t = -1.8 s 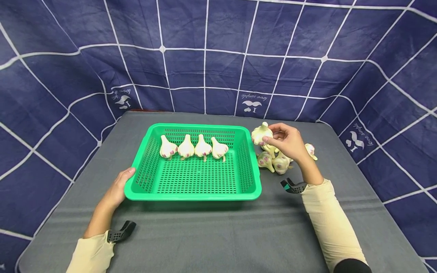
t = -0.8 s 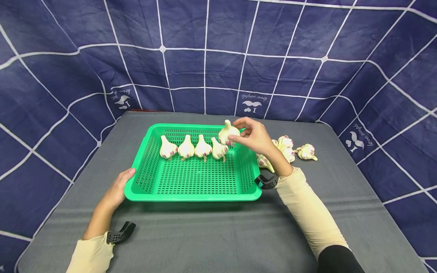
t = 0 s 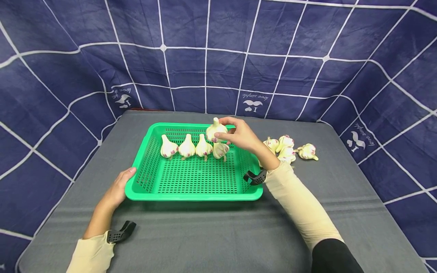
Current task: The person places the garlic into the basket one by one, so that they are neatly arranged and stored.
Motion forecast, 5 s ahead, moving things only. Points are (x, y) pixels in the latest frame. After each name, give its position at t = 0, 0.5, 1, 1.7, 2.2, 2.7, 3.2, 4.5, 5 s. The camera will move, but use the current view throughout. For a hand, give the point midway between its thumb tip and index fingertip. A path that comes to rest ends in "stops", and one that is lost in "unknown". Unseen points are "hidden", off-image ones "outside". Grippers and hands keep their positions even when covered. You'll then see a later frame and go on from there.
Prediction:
white garlic bulb: (216, 132) (206, 135) (191, 138) (176, 144) (165, 157) (165, 160) (165, 162) stops
right hand: (213, 129) (203, 133) (189, 137) (174, 145) (164, 157) (164, 161) (167, 162) (171, 163) (179, 149)

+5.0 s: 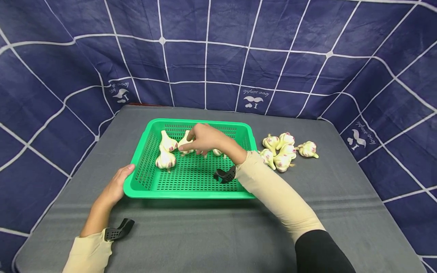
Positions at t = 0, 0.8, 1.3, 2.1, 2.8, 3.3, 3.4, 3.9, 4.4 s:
right hand: (179, 147) (210, 137) (256, 119) (309, 132) (322, 140) (316, 142) (313, 143) (310, 143) (313, 140)

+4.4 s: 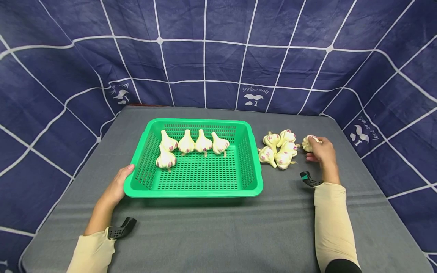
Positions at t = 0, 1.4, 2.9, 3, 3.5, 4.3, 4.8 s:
white garlic bulb: (310, 144) (292, 125) (259, 125) (257, 127) (247, 128) (242, 125) (235, 128)
right hand: (314, 137) (296, 118) (260, 120) (258, 121) (251, 120) (237, 127) (232, 131)

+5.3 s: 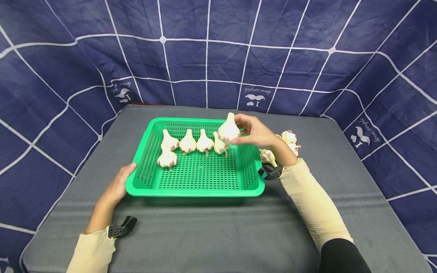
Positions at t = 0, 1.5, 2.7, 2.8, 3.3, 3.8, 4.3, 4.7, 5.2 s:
white garlic bulb: (229, 130) (185, 146) (187, 158) stops
right hand: (227, 133) (184, 149) (187, 159) (187, 158) (193, 160) (198, 157) (204, 149) (220, 146) (239, 142)

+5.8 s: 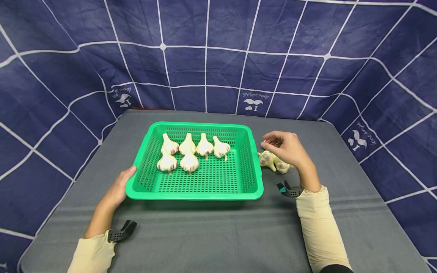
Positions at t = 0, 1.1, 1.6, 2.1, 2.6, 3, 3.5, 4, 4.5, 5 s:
white garlic bulb: (267, 159) (266, 158) (264, 156) (264, 155) (265, 148) (266, 144) (269, 140) (266, 139) (262, 139) (251, 140)
right hand: (261, 143) (264, 157) (259, 157) (258, 155) (265, 147) (267, 144) (271, 139) (271, 138) (267, 138) (254, 140)

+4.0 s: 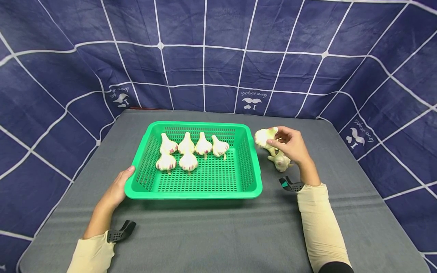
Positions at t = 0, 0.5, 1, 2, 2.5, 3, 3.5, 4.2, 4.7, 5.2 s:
white garlic bulb: (264, 138) (261, 138) (250, 139) (211, 134) (202, 152) (205, 160) stops
right hand: (270, 136) (266, 137) (253, 138) (214, 135) (204, 149) (207, 157) (206, 160) (205, 154) (208, 152) (209, 148)

